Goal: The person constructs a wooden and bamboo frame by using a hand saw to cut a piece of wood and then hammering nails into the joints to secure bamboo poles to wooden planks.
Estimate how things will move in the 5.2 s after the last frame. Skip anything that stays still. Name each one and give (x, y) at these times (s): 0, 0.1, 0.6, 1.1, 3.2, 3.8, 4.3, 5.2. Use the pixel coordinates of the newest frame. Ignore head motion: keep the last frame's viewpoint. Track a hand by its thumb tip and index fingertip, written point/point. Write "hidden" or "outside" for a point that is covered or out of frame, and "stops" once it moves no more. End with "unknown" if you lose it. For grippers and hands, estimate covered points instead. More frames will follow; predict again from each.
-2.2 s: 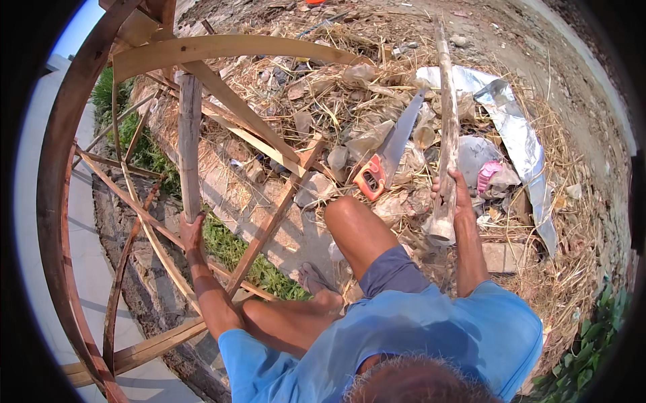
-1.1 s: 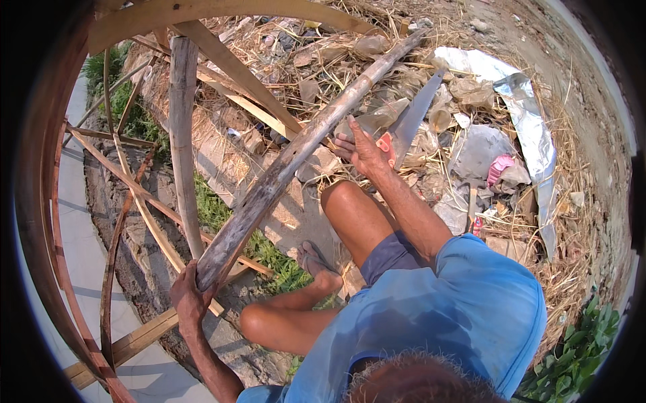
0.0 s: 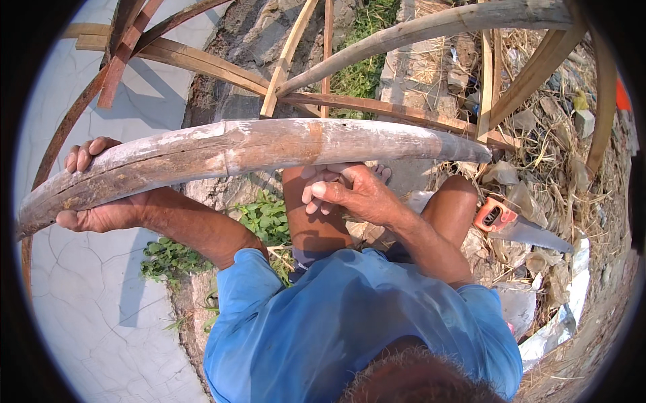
weathered whitish bamboo pole: (278, 143) (264, 137) (244, 130) (186, 110) hidden hidden (331, 78) (288, 63)
left hand: (64, 228)/(68, 173) (35, 209)/(42, 156) unknown
right hand: (317, 184)/(305, 177) (338, 192)/(328, 188) (372, 173)/(364, 170) (443, 132)/(445, 111) (541, 125)/(541, 94) (326, 78)/(336, 15) (327, 105)/(335, 65) (377, 106)/(381, 77)

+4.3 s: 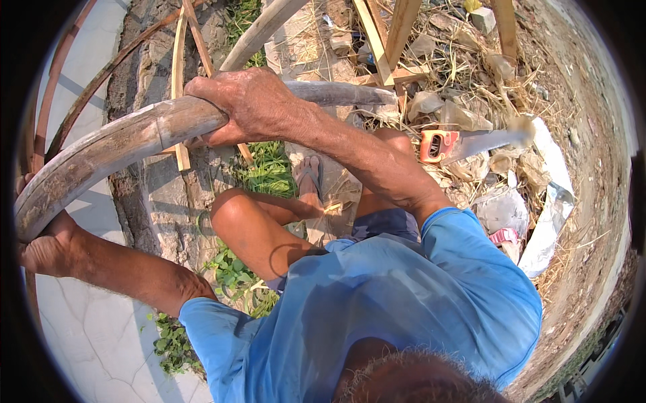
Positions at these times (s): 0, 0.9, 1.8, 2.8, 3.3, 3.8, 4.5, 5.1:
weathered whitish bamboo pole: (202, 113) (169, 117) (181, 145) (189, 108) (183, 112) (179, 110) (229, 94) (236, 85)
right hand: (212, 140)/(199, 98) (269, 109)/(259, 80) (303, 123)/(290, 97) (285, 102)/(275, 77) (280, 102)/(269, 79) (255, 104)/(245, 79) (271, 103)/(263, 79) (278, 91)/(266, 68)

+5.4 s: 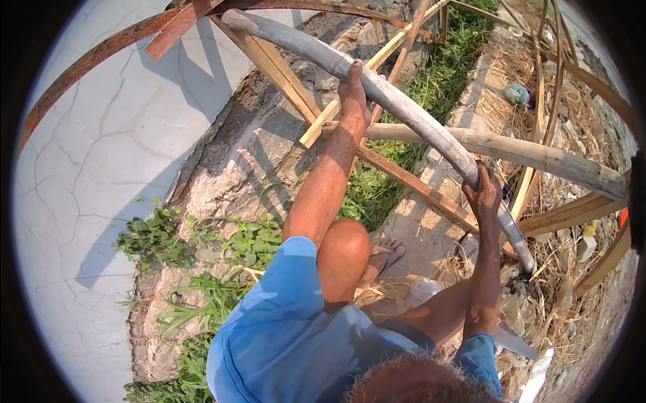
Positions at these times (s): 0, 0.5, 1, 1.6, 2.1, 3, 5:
weathered whitish bamboo pole: (414, 116) (405, 118) (411, 112) (441, 157) (431, 140) (459, 171) (396, 108)
left hand: (360, 63)/(361, 67) (361, 74)/(363, 77) (365, 70)/(363, 71) (332, 63)/(340, 68) (338, 64)/(340, 64) (417, 148)/(443, 122) (457, 144)/(445, 127)
right hand: (468, 186)/(478, 161) (464, 189)/(475, 168) (462, 185)/(471, 168) (447, 183)/(461, 165) (454, 183)/(471, 167) (462, 193)/(480, 181) (466, 277)/(463, 278)

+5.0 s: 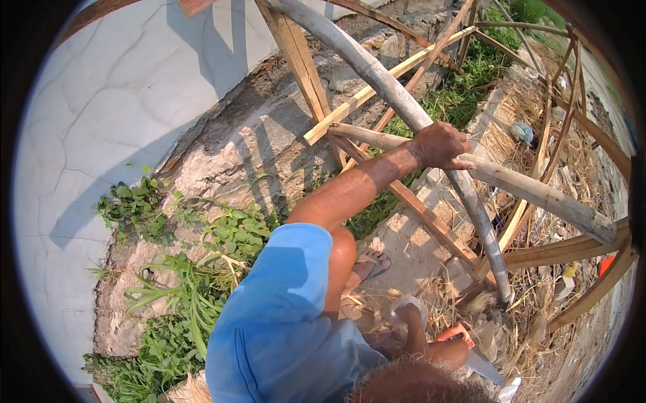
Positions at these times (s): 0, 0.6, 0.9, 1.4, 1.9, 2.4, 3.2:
weathered whitish bamboo pole: (419, 121) (435, 125) (445, 156) (449, 156) (459, 174) (461, 187) (469, 203)
metal nail: hidden hidden (469, 235) (457, 150) (465, 125) (451, 113) (449, 127)
left hand: (469, 168)/(460, 150) (474, 166)/(473, 148) (465, 159)/(463, 145) (464, 156)/(463, 151) (461, 133)/(457, 130) (449, 126)/(446, 120) (446, 131)/(447, 126)
right hand: (446, 298)/(442, 299) (464, 298)/(459, 296) (469, 250)/(459, 247) (455, 163)/(443, 160) (469, 245)/(465, 237) (447, 368)/(445, 366) outside

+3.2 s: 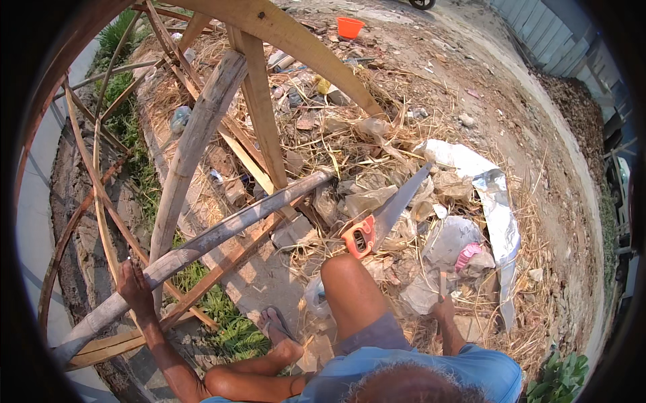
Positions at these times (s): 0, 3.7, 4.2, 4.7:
weathered whitish bamboo pole: (202, 242) hidden (88, 363) (86, 325)
claw hammer with wooden handle: (443, 285) (220, 194) (226, 186) (236, 181)
right hand: (436, 304)/(443, 298) (218, 240)/(204, 224) (223, 235)/(209, 215) (211, 246)/(209, 229)

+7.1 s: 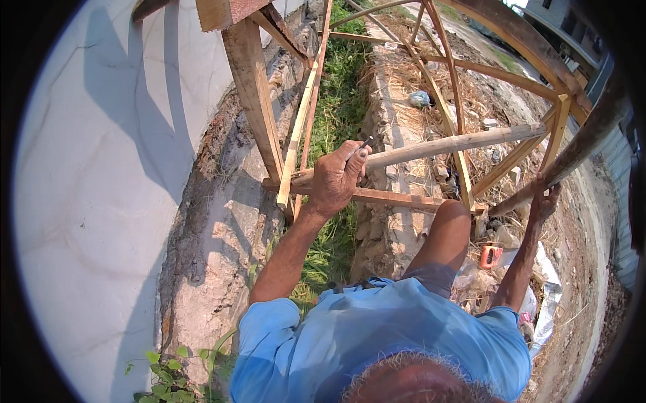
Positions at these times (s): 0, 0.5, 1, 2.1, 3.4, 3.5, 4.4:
weathered whitish bamboo pole: (565, 161) hidden hidden (454, 236) (409, 250) (400, 243) (394, 210)
metal nail: (363, 144) (439, 231) hidden hidden hidden hidden hidden
hand saw with orange handle: (500, 258) (500, 258) (500, 258) (500, 258) (500, 258) (500, 258) (507, 241)
left hand: (368, 155)/(370, 156) (436, 234)/(433, 233) (462, 269)/(458, 266) (395, 278)/(390, 256) (366, 295)/(351, 286) (380, 255)/(366, 250) (414, 190)/(402, 201)

